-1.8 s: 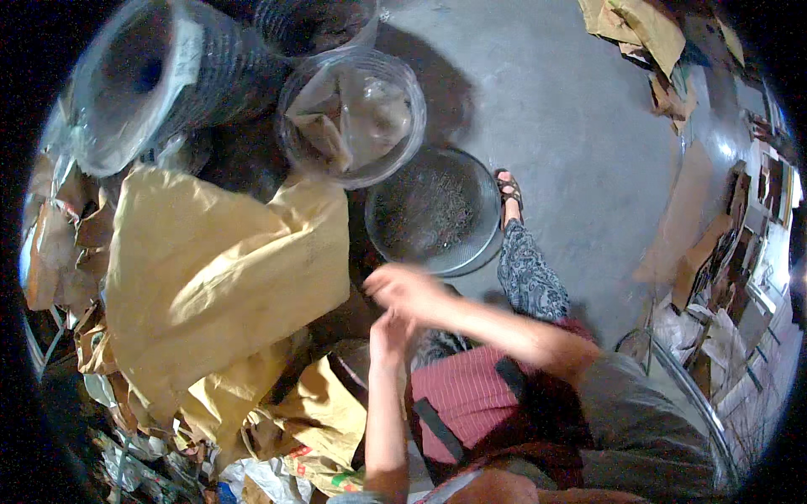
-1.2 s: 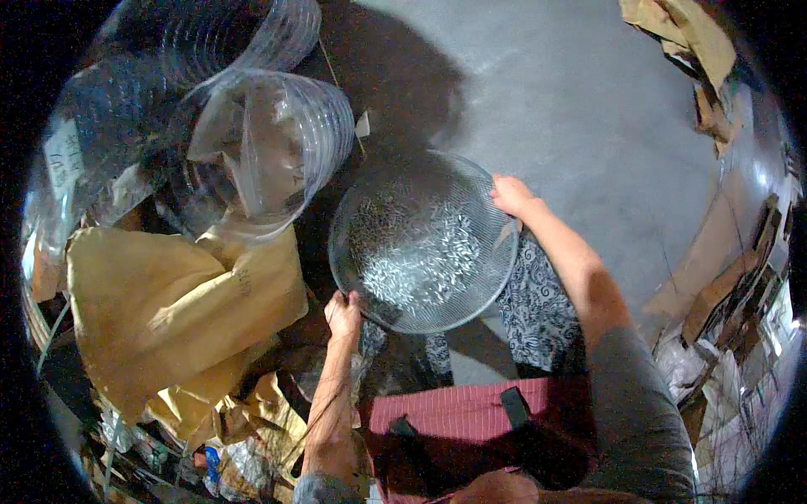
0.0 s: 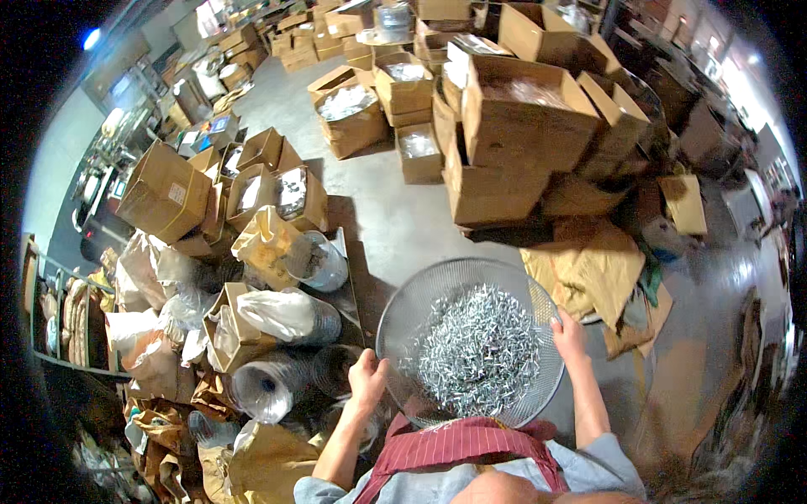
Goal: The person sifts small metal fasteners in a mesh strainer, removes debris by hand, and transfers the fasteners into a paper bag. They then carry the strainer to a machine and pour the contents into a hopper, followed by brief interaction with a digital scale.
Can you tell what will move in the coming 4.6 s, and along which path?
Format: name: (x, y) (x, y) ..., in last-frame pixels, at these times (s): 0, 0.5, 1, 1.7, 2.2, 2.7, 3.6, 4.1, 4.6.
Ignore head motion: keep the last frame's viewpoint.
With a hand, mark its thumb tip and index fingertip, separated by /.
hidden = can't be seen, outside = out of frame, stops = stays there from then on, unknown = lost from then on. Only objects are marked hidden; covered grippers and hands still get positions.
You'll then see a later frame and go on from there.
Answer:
round metal mesh strainer: (470, 344) (383, 165) (315, 97) (289, 61) (250, 74) (249, 64) (220, 60) (209, 64) (204, 74)
pile of small silver fasteners: (477, 350) (385, 169) (318, 98) (292, 61) (251, 73) (245, 67) (219, 59) (209, 63) (204, 74)
left hand: (378, 363)/(369, 366) (318, 213)/(312, 221) (276, 141)/(272, 147) (260, 87)/(258, 91) (236, 101)/(235, 106) (229, 81)/(227, 85) (207, 71)/(206, 73) (202, 75)/(202, 76) (195, 83)/(195, 86)
right hand: (550, 320)/(555, 305) (454, 141)/(459, 134) (364, 74)/(366, 69) (325, 40)/(329, 39) (272, 50)/(274, 49) (273, 49)/(276, 47) (235, 45)/(238, 44) (221, 53)/(223, 52) (207, 62)/(210, 61)

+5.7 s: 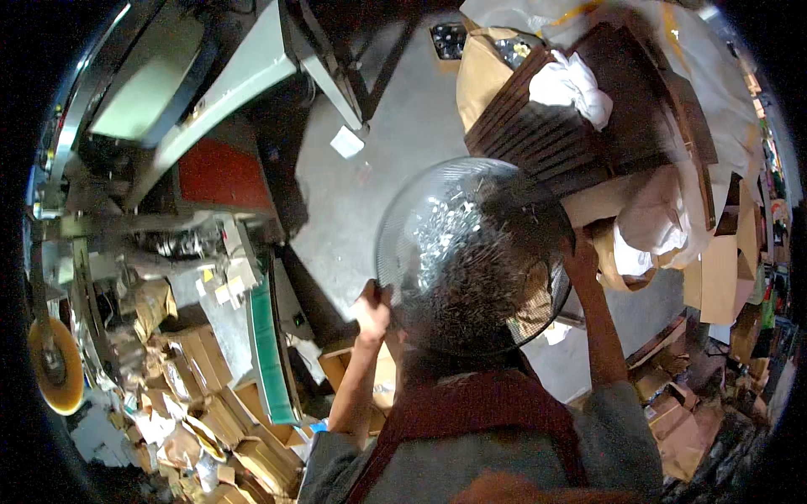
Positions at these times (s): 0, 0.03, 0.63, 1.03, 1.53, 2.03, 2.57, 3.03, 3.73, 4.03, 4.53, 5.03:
round metal mesh strainer: (475, 257) (471, 254) (432, 215) (444, 209) (443, 197) (443, 186) (444, 196) (439, 209) (473, 86) outside outside outside
pile of small silver fasteners: (469, 262) (466, 265) (423, 237) (434, 224) (436, 212) (435, 213) (434, 211) (452, 235) (479, 125) outside outside outside
left hand: (388, 290)/(381, 291) (386, 286)/(378, 287) (344, 244)/(336, 251) (346, 251)/(342, 252) (344, 248)/(342, 253) (344, 235)/(339, 245) (349, 242)/(342, 249) (352, 247)/(345, 254) (356, 83)/(352, 93) outside outside outside
right hand: (560, 247)/(572, 229) (557, 245)/(568, 228) (524, 210)/(534, 203) (547, 195)/(552, 192) (552, 190)/(557, 192) (549, 176)/(552, 174) (549, 180)/(552, 182) (525, 191)/(531, 188) (581, 94)/(586, 82) outside unknown

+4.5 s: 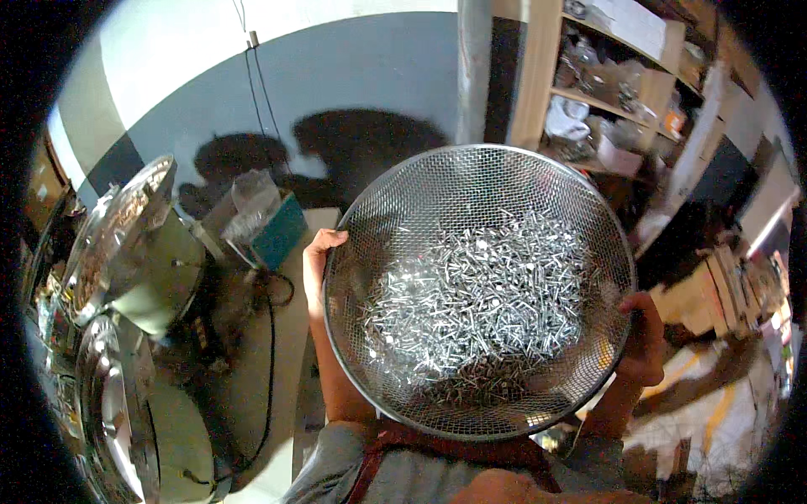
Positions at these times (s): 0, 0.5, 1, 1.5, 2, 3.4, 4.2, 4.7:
round metal mesh strainer: (479, 292) (485, 361) (493, 432) (405, 426) (48, 227) (64, 289) (70, 300) (87, 296)
pile of small silver fasteners: (479, 302) (465, 355) (469, 391) (406, 392) (76, 322) (84, 244) stops
left hand: (348, 263)/(349, 265) (304, 291)/(309, 295) (255, 493)/(251, 490) unknown
right hand: (636, 388)/(624, 333) (614, 328)/(610, 316) (610, 291)/(601, 284) (584, 192)/(541, 179) outside (87, 203)/(82, 225) (78, 215)/(77, 228) (84, 215)/(90, 228)

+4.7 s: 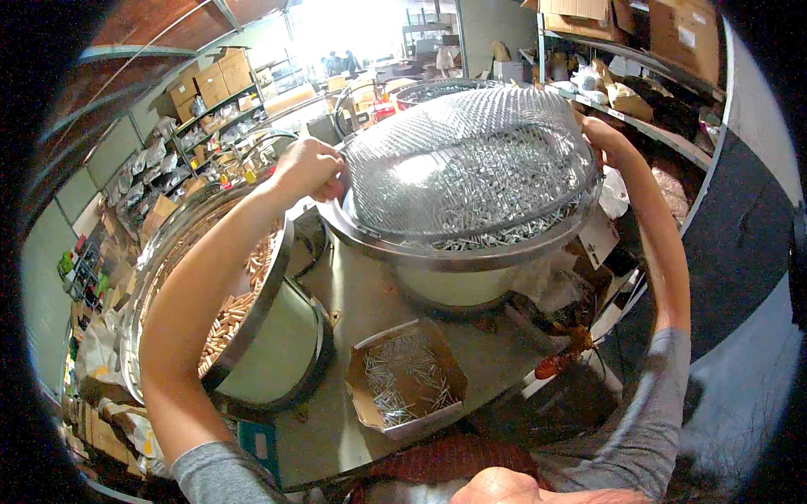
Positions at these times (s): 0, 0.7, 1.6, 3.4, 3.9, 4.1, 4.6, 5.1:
round metal mesh strainer: (467, 164) (462, 163) (450, 62) (119, 480) (203, 461) (195, 460) (218, 458) (235, 360)
left hand: (345, 160)/(345, 169) (367, 110)/(377, 113) (312, 93)/(310, 72) unknown
right hand: (574, 99)/(570, 119) (587, 164)/(578, 115) (580, 82)/(581, 60) (136, 364)/(129, 345) (116, 412)/(113, 397) (130, 437)/(123, 424) (156, 419)/(154, 406) (184, 331)/(186, 330)

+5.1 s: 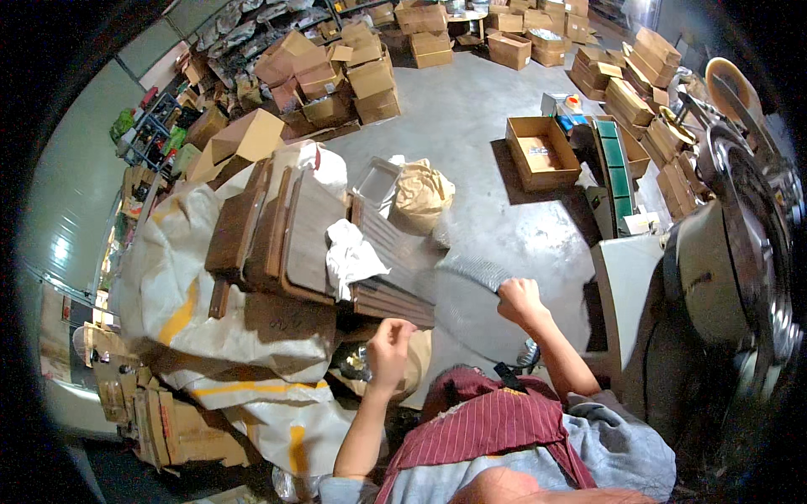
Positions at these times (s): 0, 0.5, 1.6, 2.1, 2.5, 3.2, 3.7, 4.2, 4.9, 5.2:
round metal mesh strainer: (485, 309) (476, 222) (411, 183) stops
left hand: (409, 327)/(410, 327) (472, 235)/(486, 247) (474, 159)/(475, 169) (431, 121)/(431, 126) (449, 86)/(450, 89) (513, 75)/(508, 78) (542, 75)/(541, 76) (546, 69)/(557, 76) stops
right hand: (508, 301)/(509, 298) (508, 201)/(511, 206) (560, 145)/(561, 149) (518, 102)/(518, 107) (502, 135)/(505, 143) (524, 109)/(520, 110) (524, 99)/(521, 101) (546, 101)/(540, 109) (545, 104)/(541, 108) (552, 97)/(547, 98)

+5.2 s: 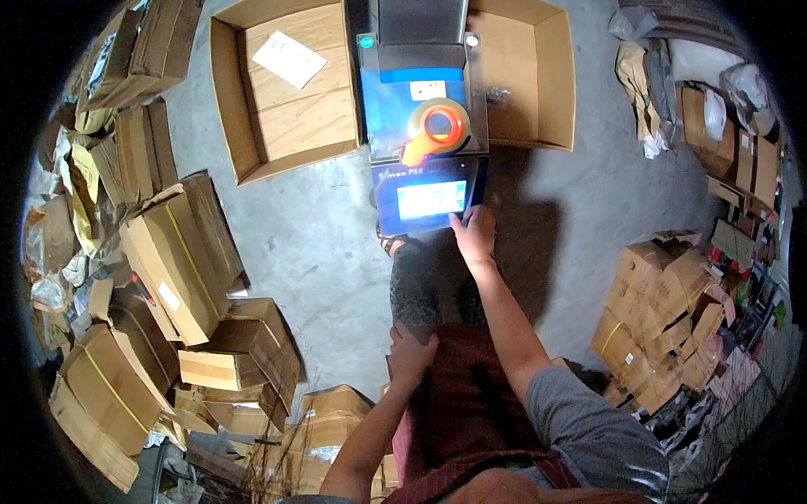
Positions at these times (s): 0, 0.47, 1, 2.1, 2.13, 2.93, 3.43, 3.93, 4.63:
right hand: (454, 216)/(467, 215) (442, 200)/(449, 218) (434, 210)/(440, 228) (431, 211)/(439, 221) (431, 211)/(440, 223) (449, 212)/(457, 225) (440, 212)/(447, 227) stops

